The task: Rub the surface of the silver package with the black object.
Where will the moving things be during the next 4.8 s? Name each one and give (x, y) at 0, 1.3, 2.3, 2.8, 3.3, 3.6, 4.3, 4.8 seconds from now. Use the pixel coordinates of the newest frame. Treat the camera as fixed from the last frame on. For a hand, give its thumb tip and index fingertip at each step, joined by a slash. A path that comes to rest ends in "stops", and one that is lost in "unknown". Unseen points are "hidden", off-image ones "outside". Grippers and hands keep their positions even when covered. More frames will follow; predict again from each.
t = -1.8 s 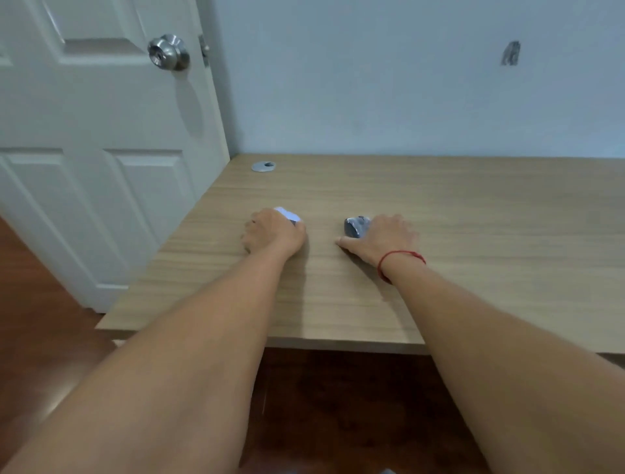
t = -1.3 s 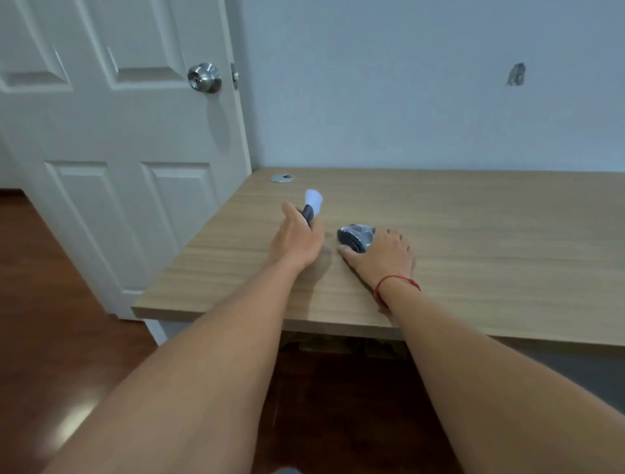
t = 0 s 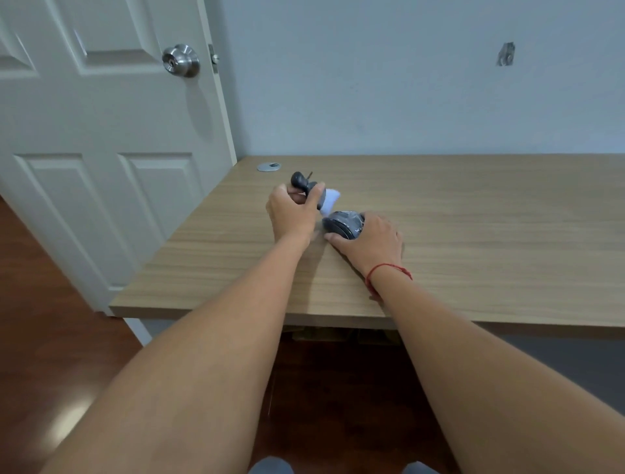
black brush with white bristles: (314, 193) (318, 199) (315, 202) (306, 203) (308, 197) (306, 204) (307, 205) (320, 199)
left hand: (320, 183)/(305, 192) (318, 189)/(308, 200) (314, 196)/(306, 205) (306, 197)/(297, 204) (307, 188)/(303, 199) (306, 197)/(298, 206) (314, 201)/(306, 211) (319, 191)/(313, 204)
right hand: (329, 231)/(356, 222) (329, 231)/(353, 225) (329, 236)/(348, 226) (331, 237)/(347, 219) (325, 233)/(343, 216) (329, 234)/(348, 212) (329, 232)/(350, 217) (340, 231)/(350, 224)

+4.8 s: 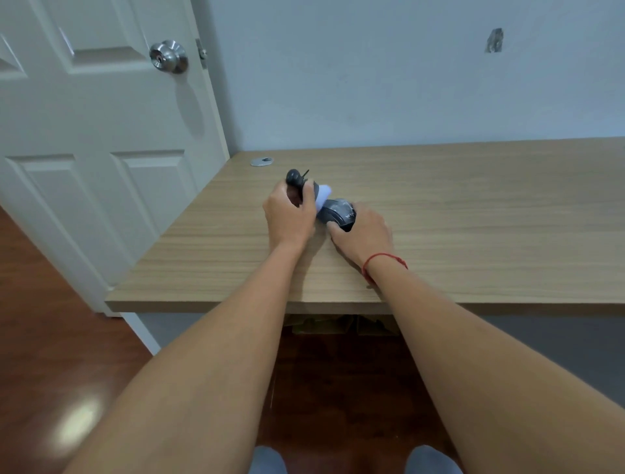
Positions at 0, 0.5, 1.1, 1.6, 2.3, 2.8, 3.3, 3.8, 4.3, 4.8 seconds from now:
left hand: (309, 182)/(304, 195) (317, 193)/(306, 209) (321, 183)/(310, 195) (312, 192)/(301, 200) (313, 192)/(305, 207) (314, 193)/(304, 205) (306, 186)/(299, 198) (309, 183)/(302, 196) (311, 181)/(302, 195) (304, 184)/(296, 196)
right hand: (331, 220)/(342, 214) (325, 217)/(342, 213) (327, 219)/(344, 213) (324, 217)/(342, 219) (331, 208)/(345, 221) (334, 210)/(344, 221) (319, 214)/(345, 216) (324, 216)/(349, 213) (329, 219)/(351, 208) (332, 219)/(354, 200)

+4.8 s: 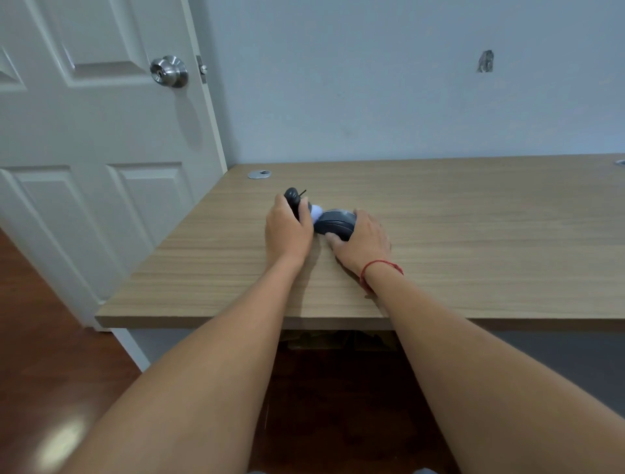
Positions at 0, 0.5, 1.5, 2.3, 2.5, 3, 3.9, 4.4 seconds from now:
black brush with white bristles: (302, 205) (297, 208) (299, 211) (306, 205) (305, 200) (308, 201) (310, 199) (321, 206)
left hand: (303, 196)/(294, 209) (297, 200)/(289, 210) (304, 204)/(295, 213) (311, 201)/(304, 211) (305, 191)/(301, 201) (306, 192)/(303, 201) (311, 191)/(302, 203) (323, 200)/(311, 212)
right hand: (331, 232)/(353, 213) (343, 232)/(362, 201) (324, 219)/(357, 214) (314, 232)/(339, 221) (314, 232)/(337, 220) (313, 235)/(336, 217) (323, 238)/(338, 222) (322, 237)/(355, 203)

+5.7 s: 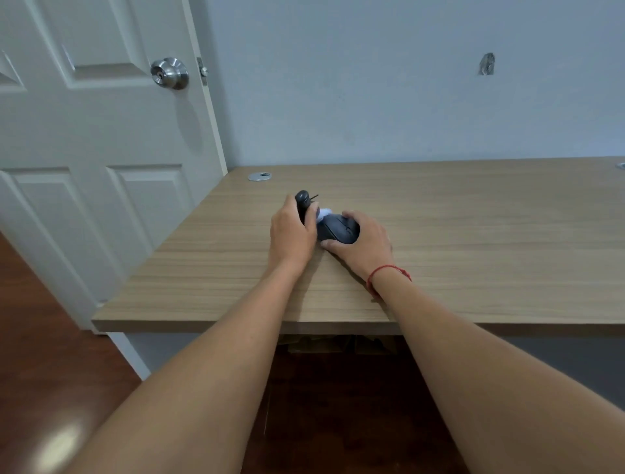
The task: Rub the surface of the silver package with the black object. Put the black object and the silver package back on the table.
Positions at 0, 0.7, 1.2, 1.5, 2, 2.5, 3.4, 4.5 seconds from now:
black brush with white bristles: (310, 207) (311, 205) (315, 220) (315, 218) (308, 206) (301, 216) (310, 211) (326, 205)
left hand: (313, 201)/(303, 213) (313, 197)/(304, 212) (315, 203)/(306, 225) (317, 200)/(309, 222) (308, 192)/(301, 215) (309, 202)/(298, 220) (314, 197)/(303, 214) (333, 194)/(319, 205)
right hand: (322, 240)/(340, 214) (341, 227)/(345, 241) (337, 220)/(342, 223) (337, 222)/(341, 226) (319, 237)/(341, 222) (347, 241)/(345, 216) (331, 224)/(347, 215) (324, 232)/(360, 201)

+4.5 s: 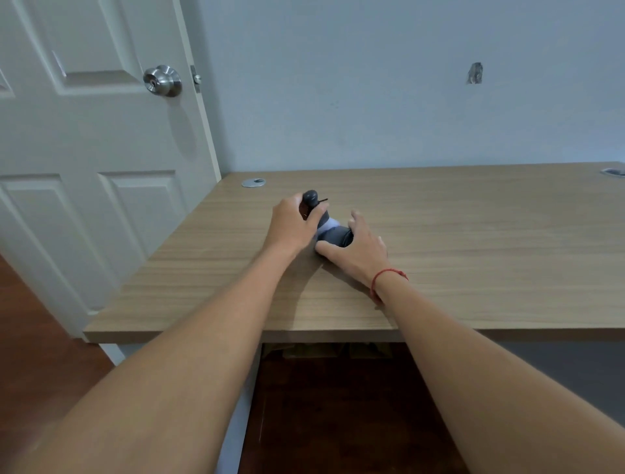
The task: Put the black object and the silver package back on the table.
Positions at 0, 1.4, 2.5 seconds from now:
black brush with white bristles: (319, 213) (323, 219) (305, 222)
left hand: (326, 202)/(313, 212) (335, 207)/(326, 207) (310, 222)/(307, 230)
right hand: (318, 240)/(353, 208) (316, 245)/(340, 219) (335, 237)/(342, 220)

